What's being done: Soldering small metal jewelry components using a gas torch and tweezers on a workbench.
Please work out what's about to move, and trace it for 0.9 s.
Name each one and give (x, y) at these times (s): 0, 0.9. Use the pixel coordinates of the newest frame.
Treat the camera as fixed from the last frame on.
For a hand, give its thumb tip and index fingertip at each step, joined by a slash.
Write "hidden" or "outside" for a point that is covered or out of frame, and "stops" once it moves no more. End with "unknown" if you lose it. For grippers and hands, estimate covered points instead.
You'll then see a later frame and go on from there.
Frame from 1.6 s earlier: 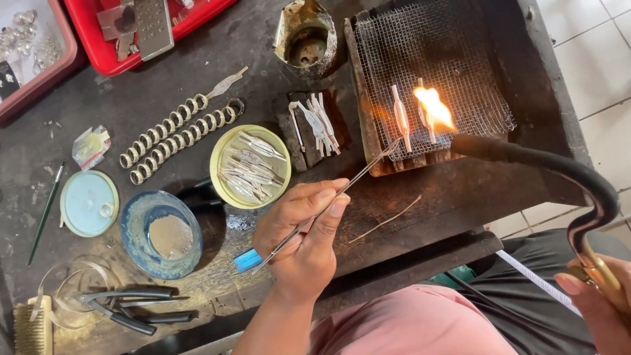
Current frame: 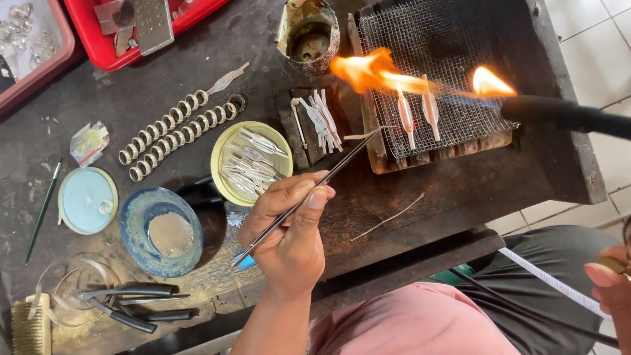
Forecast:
gas torch with curved black neck and brass handle: (616, 126) (575, 50)
long metal tweezers: (308, 197) (237, 84)
thin solder strip: (363, 135) (285, 10)
left hand: (321, 195)/(312, 193) (252, 67)/(250, 64)
right hand: (589, 268)/(597, 261) (589, 225)/(585, 226)

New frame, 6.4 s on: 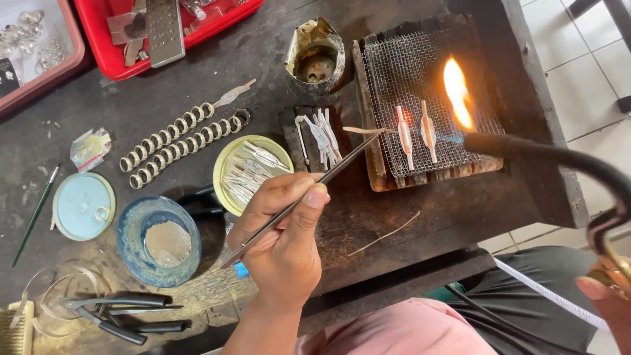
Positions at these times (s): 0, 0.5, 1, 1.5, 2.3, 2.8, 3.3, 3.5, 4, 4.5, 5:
gas torch with curved black neck and brass handle: (601, 173) (576, 187) (574, 192) (584, 194) (581, 203) (615, 144) (620, 125) (593, 164) hidden hidden hidden
long metal tweezers: (302, 200) (329, 223) (332, 220) (332, 219) (303, 208) (296, 212) (266, 203) (249, 174) (265, 94) (285, 84) (295, 148)
thin solder strip: (368, 130) (385, 168) (386, 167) (385, 167) (356, 152) (353, 153) (323, 128) (306, 95) (317, 39) (346, 33) (380, 68)
left hand: (320, 194)/(309, 189) (343, 216)/(335, 217) (346, 213)/(338, 214) (348, 214)/(339, 212) (314, 209)/(305, 205) (312, 211)/(301, 205) (279, 197)/(267, 189) (260, 167)/(251, 163) (283, 79)/(280, 79) (306, 66)/(306, 70) (310, 139)/(308, 137)
right hand: (578, 276)/(612, 292) (566, 293)/(577, 279) (564, 297)/(570, 283) (564, 296)/(576, 281) (581, 293)/(595, 280) (586, 265)/(598, 260) (606, 269)/(622, 287) (588, 270)/(596, 263) unknown

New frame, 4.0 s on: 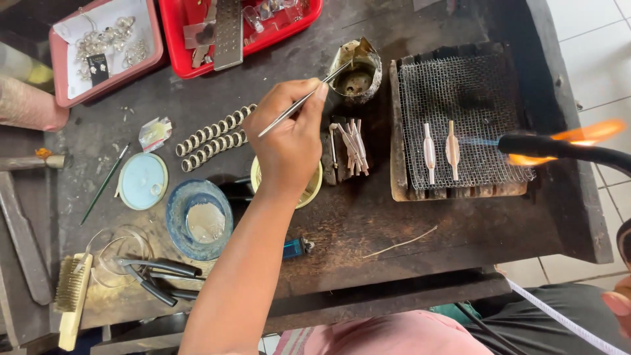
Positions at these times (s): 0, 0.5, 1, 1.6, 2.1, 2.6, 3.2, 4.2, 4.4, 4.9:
gas torch with curved black neck and brass handle: hidden hidden hidden (624, 178) outside outside outside outside outside (629, 218)
long metal tweezers: (304, 100) (322, 93) (322, 147) (362, 193) (367, 196) (372, 196) (370, 196) stops
thin solder strip: (353, 57) (379, 54) (402, 86) (433, 144) (437, 152) stops
left hand: (320, 89)/(318, 88) (341, 79)/(341, 82) (335, 140)/(334, 139) (374, 192)/(372, 190) (379, 198)/(373, 194) stops

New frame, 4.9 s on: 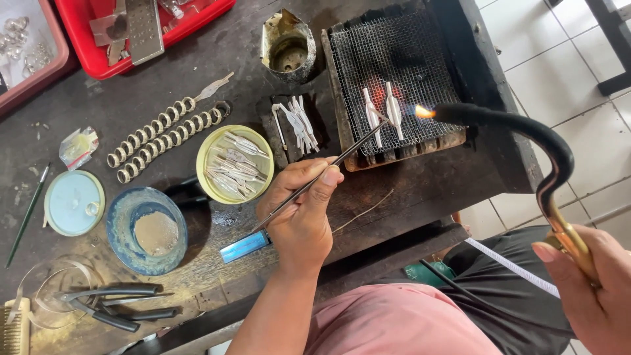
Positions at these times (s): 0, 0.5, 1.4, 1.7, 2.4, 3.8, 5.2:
gas torch with curved black neck and brass handle: (558, 153) (564, 166) (575, 131) (585, 115) (601, 111) (575, 128) (597, 97)
long metal tweezers: (319, 177) (324, 177) (331, 189) (335, 199) (332, 201) (333, 193) (332, 191)
thin solder strip: (383, 117) (386, 119) (379, 124) (383, 136) (387, 131) (391, 128) (391, 126)
left hand: (333, 174)/(325, 172) (339, 175)/(331, 174) (344, 191)/(332, 189) (348, 199)/(336, 200) (348, 192)/(339, 195) (349, 186)/(341, 190) (349, 184)/(340, 185)
right hand: (541, 252)/(551, 244) (541, 264)/(550, 256) (575, 227)/(585, 213) (581, 212)/(587, 197) (583, 219)/(592, 210) (563, 231)/(570, 223) (591, 234)/(605, 229)

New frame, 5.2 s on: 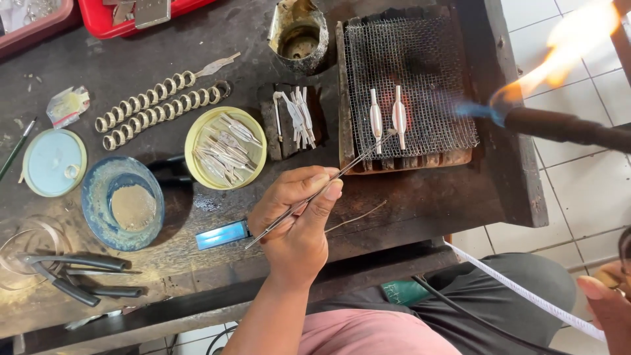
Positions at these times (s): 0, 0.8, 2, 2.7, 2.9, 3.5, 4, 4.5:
gas torch with curved black neck and brass handle: (611, 139) (602, 171) (608, 145) (586, 178) (602, 167) (586, 185) (591, 183) (592, 184)
right hand: (583, 279)/(598, 276) (549, 281)/(567, 272) (573, 281)/(584, 287) (544, 284)/(559, 276) (558, 283)/(568, 284) (544, 287)/(555, 284) (546, 285)/(556, 280) (549, 286)/(557, 280)

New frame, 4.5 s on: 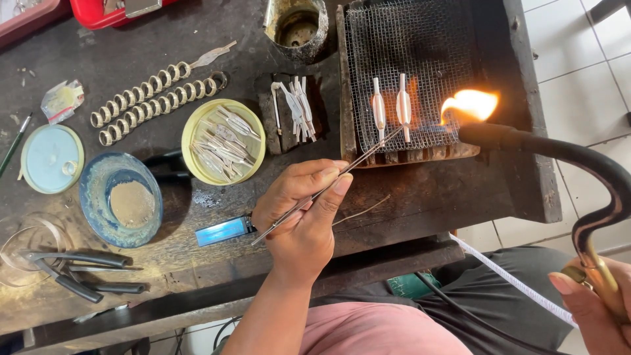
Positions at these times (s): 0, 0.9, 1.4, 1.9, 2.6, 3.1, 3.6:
gas torch with curved black neck and brass handle: (609, 175) (608, 185) (627, 135) (614, 187) (607, 186) (604, 180) (601, 236)
long metal tweezers: (325, 187) (311, 184) (311, 183) (322, 182) (323, 180) (323, 179) (298, 181)
thin solder strip: (400, 128) (382, 121) (389, 118) (401, 126) (401, 125) (401, 124) (370, 111)
left hand: (345, 179)/(337, 181) (326, 185)/(312, 183) (326, 184)/(314, 181) (341, 178)/(333, 179) (342, 175)/(334, 177) (341, 174)/(333, 175) (315, 176)/(304, 175)
right hand: (560, 282)/(568, 275) (561, 285)/(571, 284) (587, 284)/(598, 269) (565, 290)/(572, 286) (554, 287)/(565, 281) (559, 287)/(568, 282) (567, 287)/(576, 296)

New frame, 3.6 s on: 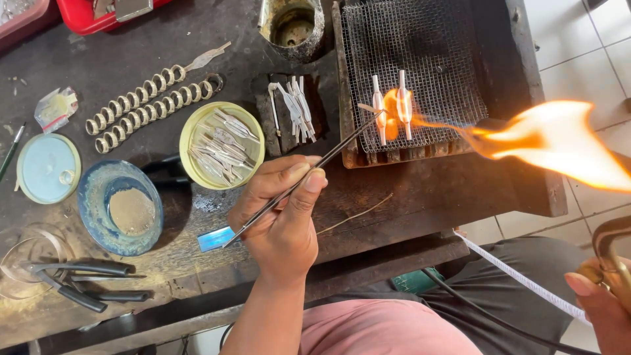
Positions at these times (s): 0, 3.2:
gas torch with curved black neck and brass handle: (606, 227) (628, 72)
long metal tweezers: (301, 183) (221, 49)
thin solder strip: (372, 109) outside
left hand: (318, 178)/(306, 178) (251, 35)/(251, 42)
right hand: (573, 279)/(583, 287) (577, 233)/(576, 236)

